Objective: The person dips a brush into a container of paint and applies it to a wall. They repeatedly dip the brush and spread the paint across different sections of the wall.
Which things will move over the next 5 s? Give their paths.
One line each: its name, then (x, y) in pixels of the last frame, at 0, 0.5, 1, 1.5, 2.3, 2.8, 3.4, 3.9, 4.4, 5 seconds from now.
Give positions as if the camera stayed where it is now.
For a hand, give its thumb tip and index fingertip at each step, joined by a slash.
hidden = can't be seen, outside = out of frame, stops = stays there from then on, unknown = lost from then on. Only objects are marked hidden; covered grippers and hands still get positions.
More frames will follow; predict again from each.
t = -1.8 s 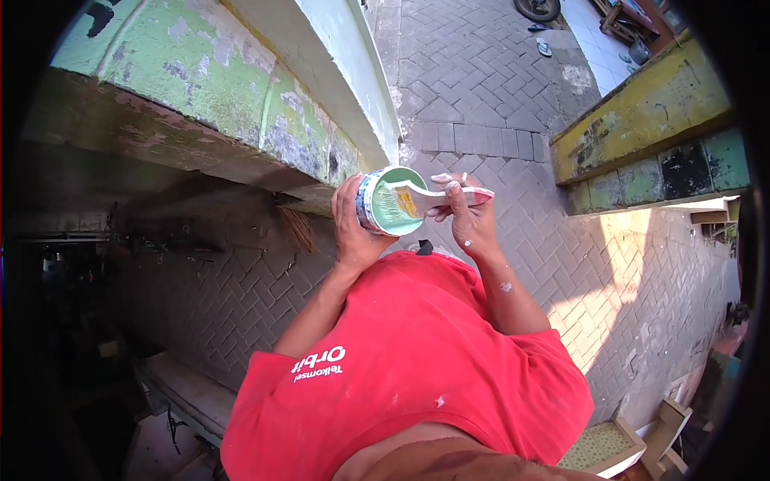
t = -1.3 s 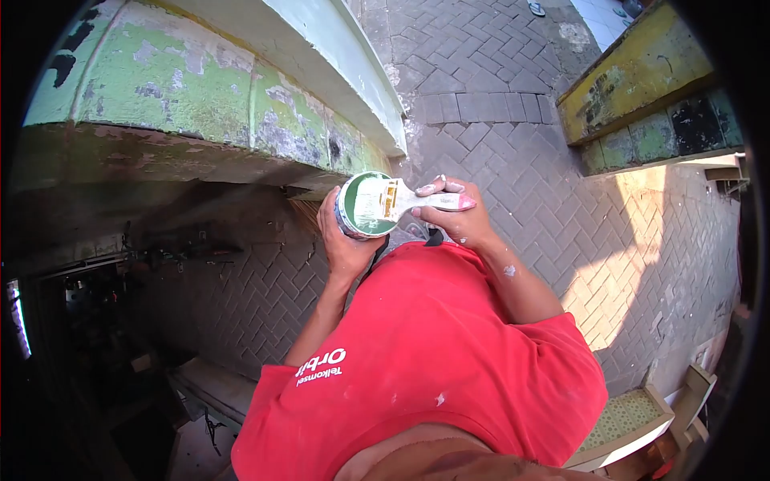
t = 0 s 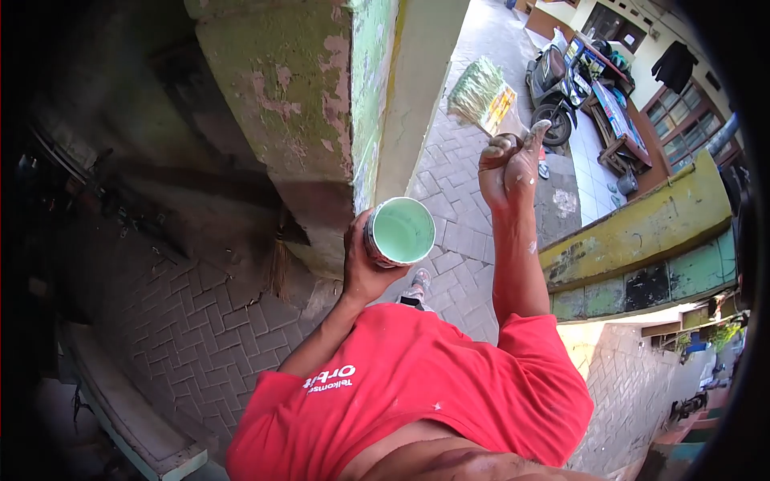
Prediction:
small can of mint green paint: (398, 233) (380, 265) (379, 263) (382, 263) (372, 263) (370, 264) (364, 267) (367, 267) (361, 273) (364, 274)
paintbrush with red-tipped handle: (503, 117) (487, 58) outside (445, 5) (431, 34) (442, 15) (409, 85) (410, 85) (398, 149) (401, 123)
left hand: (409, 264)/(372, 213) (390, 294)/(355, 246) (392, 292)/(355, 242) (392, 294)/(355, 243) (384, 292)/(348, 245) (380, 294)/(345, 245) (373, 294)/(339, 248) (377, 297)/(343, 249) (373, 302)/(337, 255) (375, 302)/(338, 252)
right hand: (544, 132)/(513, 124) outside outside outside (423, 40)/(431, 33) (425, 3)/(435, 0) (407, 93)/(415, 88) (406, 95)/(413, 92) (396, 159)/(402, 153) (401, 138)/(407, 134)

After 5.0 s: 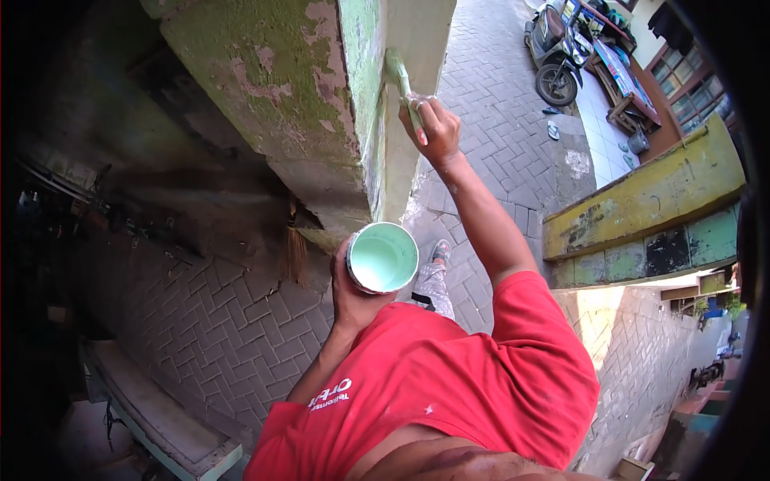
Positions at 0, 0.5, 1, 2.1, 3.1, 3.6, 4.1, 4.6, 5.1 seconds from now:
small can of mint green paint: (383, 259) (366, 272) (373, 275) (384, 279) (382, 290) (381, 289) (378, 291) stops
paintbrush with red-tipped handle: (405, 94) (400, 155) (416, 143) (396, 186) (393, 207) (400, 205) (399, 195) (398, 183) (401, 191)
left hand: (396, 286)/(353, 238) (386, 300)/(337, 252) (388, 301)/(345, 248) (393, 293)/(371, 267) (391, 304)/(368, 280) (390, 303)/(369, 280) (388, 305)/(366, 283) stops
right hand: (407, 109)/(413, 105) (402, 167)/(405, 164) (413, 156)/(420, 152) (395, 191)/(399, 192) (393, 215)/(395, 212) (404, 210)/(402, 205) (407, 146)/(408, 137) (395, 187)/(400, 187) (402, 195)/(402, 189)

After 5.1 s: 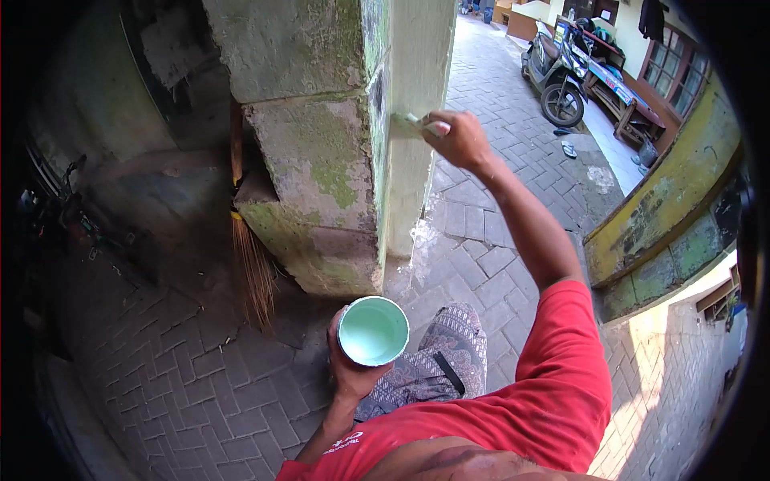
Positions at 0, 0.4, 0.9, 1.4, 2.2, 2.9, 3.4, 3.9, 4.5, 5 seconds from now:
small can of mint green paint: (372, 332) (363, 318) (339, 277) hidden hidden hidden hidden hidden hidden hidden
paintbrush with red-tipped handle: (421, 124) (423, 87) (426, 32) hidden hidden hidden outside outside (532, 9) hidden

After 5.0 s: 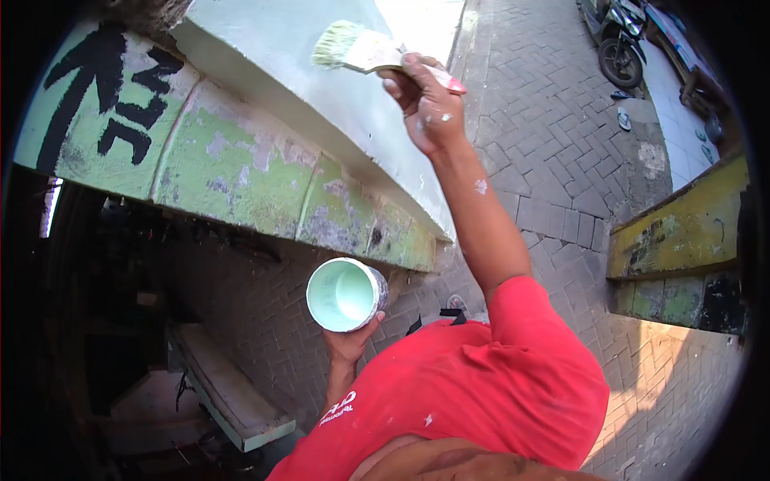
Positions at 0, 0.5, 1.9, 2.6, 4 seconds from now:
small can of mint green paint: (346, 295) (368, 259) hidden (441, 283) (464, 309)
paintbrush with red-tipped handle: (385, 55) (442, 172) hidden (379, 29) outside
left hand: (380, 315)/(350, 289) (401, 281)/(368, 251) unknown
right hand: (411, 65)/(408, 62) (441, 172)/(447, 171) unknown

